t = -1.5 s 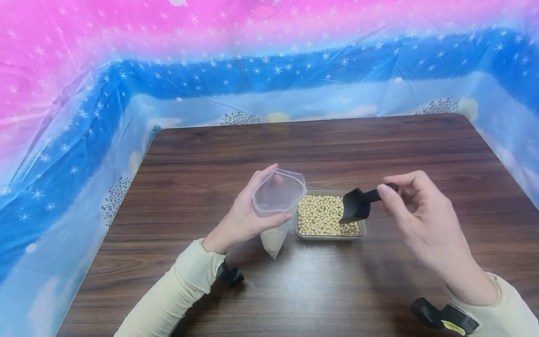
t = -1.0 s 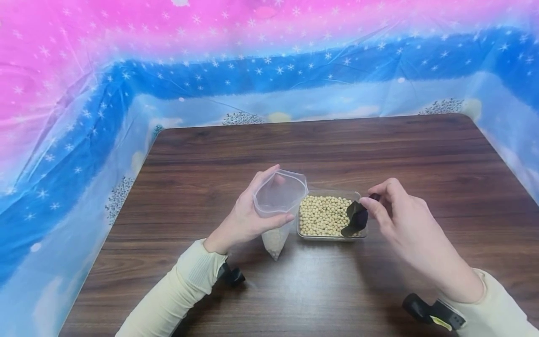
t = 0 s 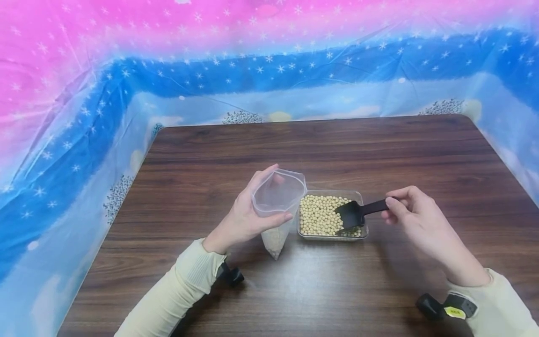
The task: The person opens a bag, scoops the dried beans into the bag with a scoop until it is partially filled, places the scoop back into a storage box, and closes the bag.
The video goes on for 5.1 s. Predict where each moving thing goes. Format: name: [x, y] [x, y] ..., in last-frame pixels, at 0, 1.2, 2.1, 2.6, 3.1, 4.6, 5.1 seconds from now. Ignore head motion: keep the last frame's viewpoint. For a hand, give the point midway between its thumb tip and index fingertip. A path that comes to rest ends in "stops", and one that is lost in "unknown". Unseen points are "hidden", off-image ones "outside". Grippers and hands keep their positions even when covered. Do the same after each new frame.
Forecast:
black plastic scoop: [357, 213] [355, 212] [361, 200] [365, 191] [368, 176] [327, 166] [326, 166]
right hand: [377, 196] [375, 207] [378, 198] [384, 185] [393, 169] [366, 157] [366, 156]

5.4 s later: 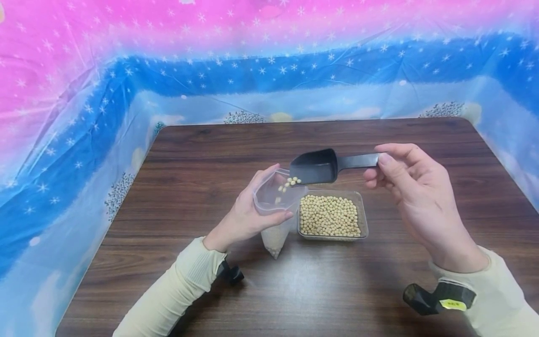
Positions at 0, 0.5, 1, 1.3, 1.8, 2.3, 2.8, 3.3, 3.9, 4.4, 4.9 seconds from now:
black plastic scoop: [328, 166] [339, 167] [362, 183] [364, 199] [357, 210] [358, 205] [355, 203] [352, 207] [351, 206] [356, 199] [368, 187]
right hand: [367, 156] [376, 158] [384, 165] [370, 175] [353, 189] [370, 182] [374, 184] [370, 191] [369, 191] [375, 189] [389, 173]

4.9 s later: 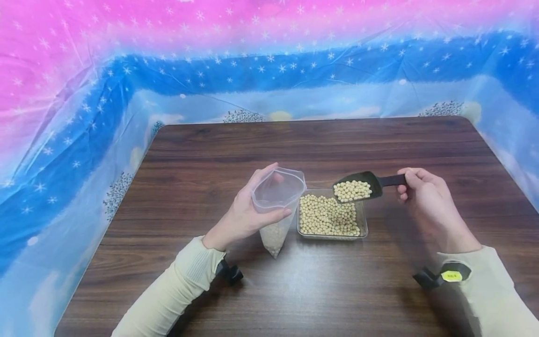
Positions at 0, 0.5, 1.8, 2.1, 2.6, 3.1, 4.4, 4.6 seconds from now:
black plastic scoop: [368, 185] [371, 162] [315, 166] [315, 166] [316, 166] [317, 168] [360, 204] [358, 210]
right hand: [389, 172] [395, 154] [351, 154] [351, 154] [353, 153] [353, 153] [358, 182] [356, 186]

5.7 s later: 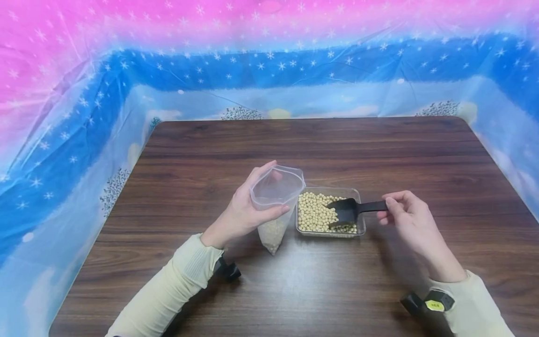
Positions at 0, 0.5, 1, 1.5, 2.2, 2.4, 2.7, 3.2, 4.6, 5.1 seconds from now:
black plastic scoop: [352, 211] [345, 210] [349, 206] [359, 196] [367, 173] [364, 164] [348, 157] [323, 163] [320, 167] [354, 172]
right hand: [376, 196] [367, 200] [373, 200] [379, 192] [390, 167] [390, 157] [379, 151] [358, 154] [354, 155] [384, 149]

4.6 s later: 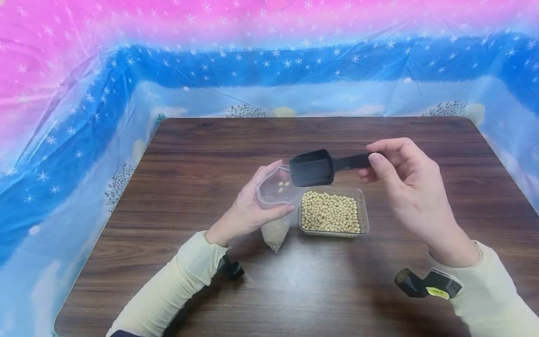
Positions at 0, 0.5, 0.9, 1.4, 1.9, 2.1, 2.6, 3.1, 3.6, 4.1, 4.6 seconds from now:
black plastic scoop: [325, 167] [360, 172] [369, 198] [361, 212] [359, 209] [356, 210] [352, 211] [348, 211] [354, 205] [362, 194] [363, 173]
right hand: [360, 155] [391, 149] [372, 176] [360, 192] [370, 192] [373, 195] [373, 198] [370, 200] [376, 200] [383, 189] [390, 166]

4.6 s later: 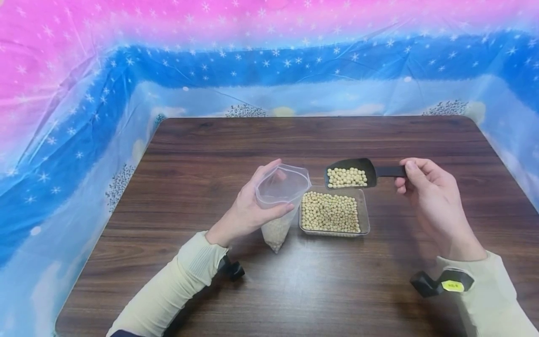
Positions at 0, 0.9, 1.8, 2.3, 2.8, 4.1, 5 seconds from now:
black plastic scoop: [363, 172] [326, 161] [325, 160] [335, 157] [367, 183] [357, 206] [352, 205]
right hand: [391, 165] [362, 153] [362, 151] [372, 148] [380, 162] [371, 192] [372, 196]

